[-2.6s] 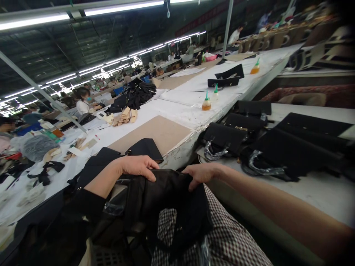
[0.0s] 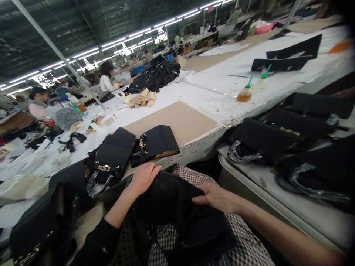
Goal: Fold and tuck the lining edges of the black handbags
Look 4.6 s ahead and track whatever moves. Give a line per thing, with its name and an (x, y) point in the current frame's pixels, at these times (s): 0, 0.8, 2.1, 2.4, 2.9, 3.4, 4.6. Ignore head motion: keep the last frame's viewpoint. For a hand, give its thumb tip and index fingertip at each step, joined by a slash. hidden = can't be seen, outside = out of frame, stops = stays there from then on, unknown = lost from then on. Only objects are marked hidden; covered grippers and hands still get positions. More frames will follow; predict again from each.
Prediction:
black handbag with dark lining: (177, 211) (169, 212) (177, 213) (179, 210) (179, 211) (183, 215) (183, 219)
left hand: (161, 166)/(157, 172) (149, 182)/(152, 183) (157, 194)/(156, 189) (159, 193)/(158, 189) (158, 196)/(160, 187) (159, 196)/(161, 189) (164, 195)/(165, 192)
right hand: (193, 205)/(195, 209) (195, 206)/(196, 210) (185, 183)/(187, 184) (187, 183)/(189, 185) (187, 192)/(190, 194) (194, 197)/(199, 198) (192, 187)/(197, 190)

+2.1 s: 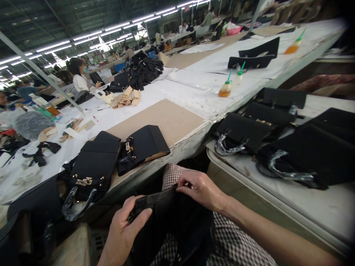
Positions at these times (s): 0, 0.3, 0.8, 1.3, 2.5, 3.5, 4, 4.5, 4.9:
black handbag with dark lining: (173, 225) (175, 223) (176, 224) (180, 229) (180, 233) (177, 243) (178, 252) (167, 249) (162, 243)
left hand: (149, 209)/(148, 200) (152, 207)/(150, 200) (151, 210)/(152, 199) (152, 209)/(153, 200) (157, 207)/(159, 202) (163, 211)/(163, 215) (165, 217)/(162, 231) (156, 220)/(152, 230) (155, 220)/(152, 214)
right hand: (178, 188)/(181, 189) (181, 188)/(183, 190) (183, 199)/(185, 202) (190, 204)/(196, 205) (186, 192)/(192, 194) (182, 201)/(176, 207) (173, 214)/(184, 220) (184, 217)/(175, 213) (179, 219)/(183, 221)

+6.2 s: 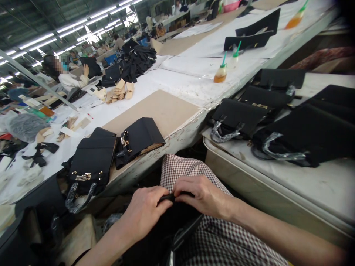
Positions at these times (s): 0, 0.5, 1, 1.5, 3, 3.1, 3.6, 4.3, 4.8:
black handbag with dark lining: (164, 233) (163, 240) (164, 242) (167, 242) (138, 249) (148, 234) (168, 217) (191, 205) (198, 202)
left hand: (171, 201)/(171, 201) (170, 204)/(167, 202) (173, 205)/(173, 204) (174, 207)/(170, 212) (166, 182)/(158, 186) (162, 180)/(157, 181) (169, 176)/(160, 179) (169, 186)/(166, 189) (180, 178)/(181, 179)
right hand: (177, 198)/(177, 199) (176, 200)/(176, 202) (183, 202)/(179, 203) (180, 206)/(175, 195) outside/(164, 241) (174, 215)/(182, 216) (205, 193)/(198, 191) (223, 200)/(214, 197) (197, 185)/(187, 179)

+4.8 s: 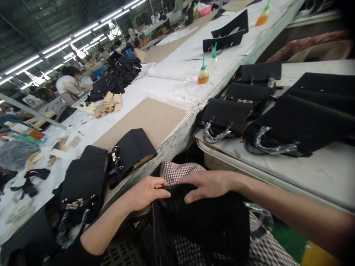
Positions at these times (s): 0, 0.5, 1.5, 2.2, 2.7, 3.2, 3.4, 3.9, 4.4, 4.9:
black handbag with dark lining: (191, 222) (193, 218) (198, 216) (199, 220) (197, 222) (199, 222) (199, 222) (199, 222) (199, 224) (198, 228)
left hand: (171, 195)/(173, 195) (167, 218)/(176, 199) (176, 188)/(177, 188) (181, 191)/(174, 190) (181, 191)/(174, 191) (180, 189)/(179, 192) (180, 189)/(177, 193) (179, 187)/(173, 190) (178, 190)/(174, 195) (173, 202)/(179, 200)
right hand: (188, 202)/(179, 195) (193, 186)/(183, 186) (187, 186)/(185, 183) (185, 185)/(184, 185) (187, 188)/(186, 187) (187, 187)/(184, 186) (187, 185)/(185, 185) (186, 185)/(186, 184) (186, 188)/(182, 189) (191, 190)/(181, 193)

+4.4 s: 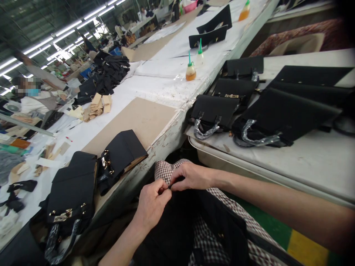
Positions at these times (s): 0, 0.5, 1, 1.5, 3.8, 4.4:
black handbag with dark lining: (189, 224) (188, 228) (191, 229) (197, 219) hidden hidden
left hand: (167, 191)/(163, 197) (162, 204)/(168, 202) (172, 199)/(172, 203) (176, 190)/(168, 202) outside (100, 171)/(101, 172)
right hand: (175, 189)/(172, 189) (181, 190)/(170, 194) (178, 196)/(174, 195) (190, 185)/(187, 189) (175, 190)/(175, 192) (171, 208)/(171, 212)

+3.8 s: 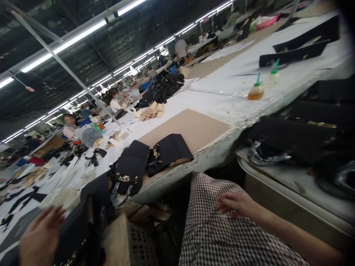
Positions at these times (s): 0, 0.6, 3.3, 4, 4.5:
black handbag with gold clasp: (169, 152) (174, 149) (202, 230) (205, 226) (207, 227)
left hand: (90, 190)/(90, 186) (160, 156)/(160, 157) unknown
right hand: (220, 198)/(218, 203) (218, 209)/(216, 214) (201, 188)/(201, 188) (205, 186)/(210, 188) (206, 187)/(212, 190)

